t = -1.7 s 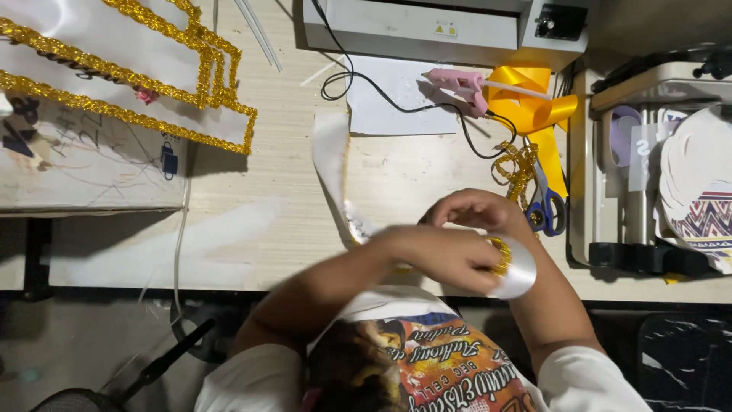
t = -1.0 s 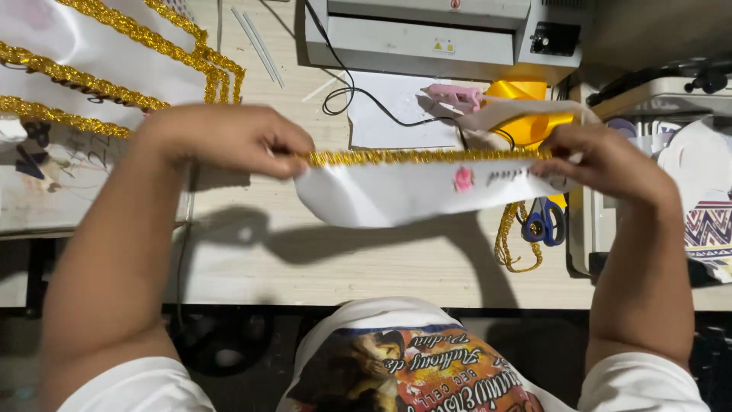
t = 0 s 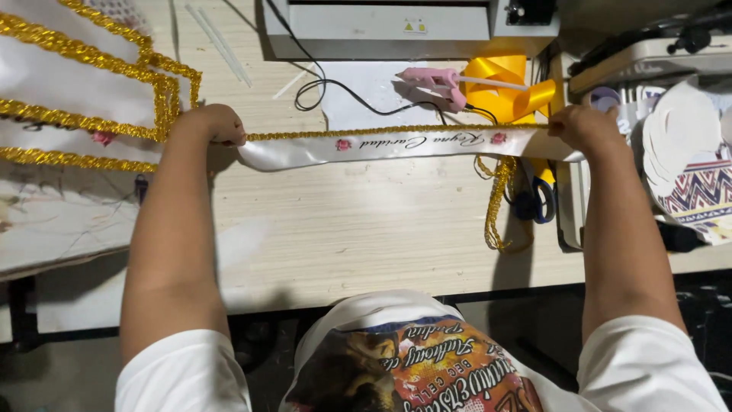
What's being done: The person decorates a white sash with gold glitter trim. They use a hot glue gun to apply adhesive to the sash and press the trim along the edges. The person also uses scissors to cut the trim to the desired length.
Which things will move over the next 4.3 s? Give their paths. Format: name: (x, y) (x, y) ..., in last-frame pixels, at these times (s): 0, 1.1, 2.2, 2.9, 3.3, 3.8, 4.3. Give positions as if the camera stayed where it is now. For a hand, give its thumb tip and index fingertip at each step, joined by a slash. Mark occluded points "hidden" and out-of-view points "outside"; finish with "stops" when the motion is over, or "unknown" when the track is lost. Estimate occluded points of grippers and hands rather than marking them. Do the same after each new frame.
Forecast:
gold glitter trim strip: (499, 200) (499, 200) (449, 204) (435, 216) (388, 201) (434, 180) (420, 194)
left hand: (240, 145)/(238, 145) (251, 143)/(254, 136) (383, 184)/(391, 177) (290, 188)/(293, 180) (220, 185)/(228, 176) (236, 175)/(243, 173) (278, 190)/(272, 191)
right hand: (553, 133)/(553, 128) (550, 135)/(548, 127) (411, 170)/(412, 171) (371, 226)/(372, 202) (472, 214)/(472, 221) (624, 184)/(621, 190) (431, 100)/(455, 80)

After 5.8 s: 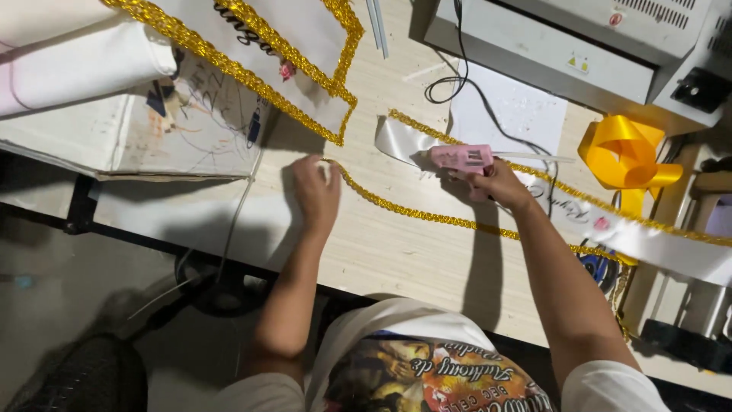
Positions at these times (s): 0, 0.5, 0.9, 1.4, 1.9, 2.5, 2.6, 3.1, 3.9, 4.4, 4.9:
pink hot glue gun: (463, 159) (460, 155) (418, 140) (409, 139) (409, 138) (424, 144) (426, 145) (449, 155) (477, 169) (488, 175) (581, 158)
left hand: (338, 166)/(322, 158) (382, 143)/(391, 136) (379, 145)/(386, 137) (379, 143)/(386, 135) (379, 142)/(386, 135) stops
right hand: (468, 177)/(465, 171) (463, 171)/(464, 169) (421, 152)/(422, 149) (414, 153)/(418, 152) (413, 153)/(420, 153) (424, 158)/(435, 160) (427, 160)/(434, 161) (448, 168)/(453, 168) (478, 181)/(480, 179) (488, 188)/(490, 186) (572, 170)/(573, 163)

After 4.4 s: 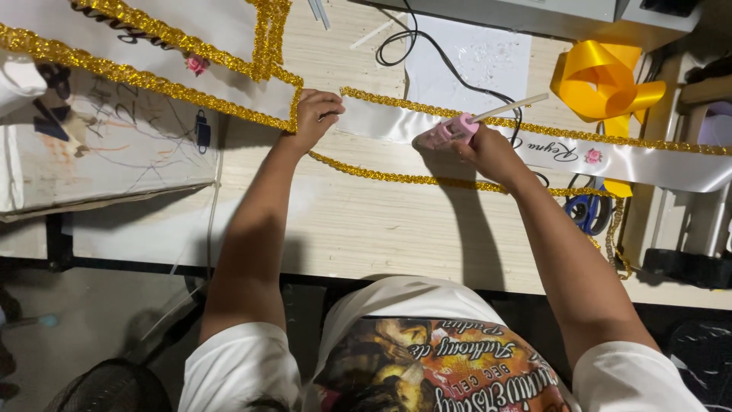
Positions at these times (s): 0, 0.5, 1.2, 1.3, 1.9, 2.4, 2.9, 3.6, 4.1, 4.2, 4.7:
gold glitter trim strip: (483, 185) (483, 185) (483, 185) (475, 183) (499, 191) (510, 201) (515, 201) (520, 169) (527, 170) stops
pink hot glue gun: (451, 132) (545, 93) (555, 71) stops
left hand: (337, 120)/(343, 111) (339, 116)/(341, 112) (296, 159)/(292, 143) (298, 159)/(295, 152) (345, 177)/(353, 176) (360, 169)/(371, 167) (360, 176)/(365, 168) (339, 161)/(341, 152) (345, 132)/(337, 125) (346, 131)/(338, 126) (335, 132)/(326, 125)
right hand: (454, 145)/(459, 143) (540, 108)/(541, 100) (550, 142)/(564, 136) (514, 164)/(512, 148) (378, 161)/(372, 161) (373, 174)/(365, 172) (375, 167)/(365, 164) (424, 179)/(422, 180) (436, 146)/(438, 148) stops

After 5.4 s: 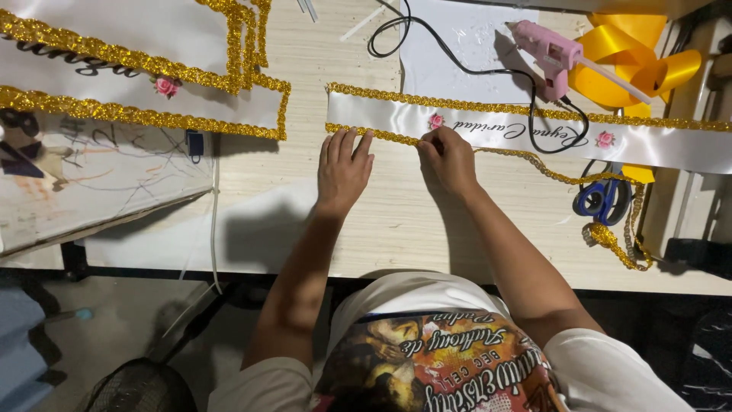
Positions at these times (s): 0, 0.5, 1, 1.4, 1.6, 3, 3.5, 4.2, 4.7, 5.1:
gold glitter trim strip: (528, 157) (527, 158) (515, 157) (505, 156) (502, 154) (507, 157) (503, 154) stops
right hand: (421, 144)/(429, 144) (422, 139)/(431, 139) (420, 144)/(416, 129) (398, 155)/(396, 135) (398, 153)/(396, 135) (413, 152)/(416, 140) (412, 153)/(413, 141) (418, 151)/(416, 141) (376, 163)/(374, 133) (388, 166)/(390, 139)

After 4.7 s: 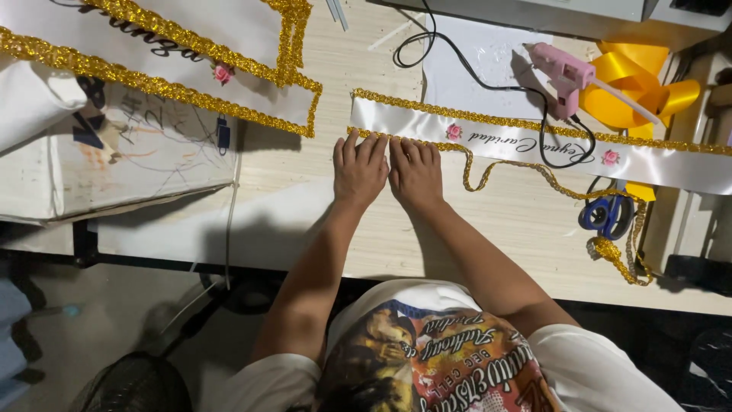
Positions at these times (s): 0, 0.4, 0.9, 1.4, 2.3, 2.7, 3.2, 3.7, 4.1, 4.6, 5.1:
white satin sash with lettering: (531, 145) (531, 145) (531, 145) (531, 145) (531, 145) (531, 145) (522, 150) (508, 145) (509, 143) (491, 142) (496, 139)
gold glitter trim strip: (512, 164) (515, 164) (514, 165) (515, 165) (514, 168) (514, 167) (528, 172) (540, 170) (539, 172) (551, 161) (544, 174)
left hand: (382, 157)/(383, 136) (381, 157)/(384, 137) (380, 157)/(384, 138) (380, 157)/(380, 135) (355, 158)/(357, 138) (365, 159)/(355, 137) (380, 160)/(378, 140) (344, 133)/(333, 129) (416, 157)/(417, 148) (396, 147)/(396, 147) (361, 128)/(359, 126)
right hand: (395, 167)/(395, 138) (406, 171)/(411, 145) (412, 171)/(413, 145) (410, 166)/(411, 142) (415, 171)/(414, 148) (415, 174)/(413, 148) (440, 169)/(442, 149) (445, 161)/(448, 153) (463, 152)/(460, 140) (492, 167)/(496, 156) (478, 160)/(483, 158)

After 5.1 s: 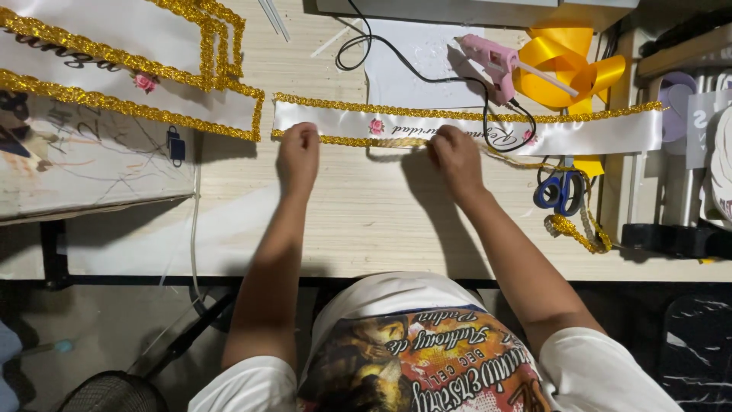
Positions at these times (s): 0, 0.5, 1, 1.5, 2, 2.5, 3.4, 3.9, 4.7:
gold glitter trim strip: (494, 154) (451, 148) (444, 147) (397, 154) (378, 224) (354, 225) (385, 212) (446, 187) (418, 172)
left hand: (314, 131)/(314, 130) (343, 151)/(344, 148) (386, 160)/(378, 154) (315, 167)/(323, 143) (336, 156)/(324, 148) (371, 157)/(372, 149) (363, 161)/(370, 153) (369, 159)/(366, 146) (368, 149)/(362, 144)
right hand: (431, 149)/(435, 146) (387, 162)/(387, 154) (393, 148)/(388, 142) (433, 156)/(429, 146) (286, 241)/(279, 227) (433, 188)/(430, 170) (482, 235)/(497, 219) (604, 205)/(609, 202) (527, 122)/(523, 113)

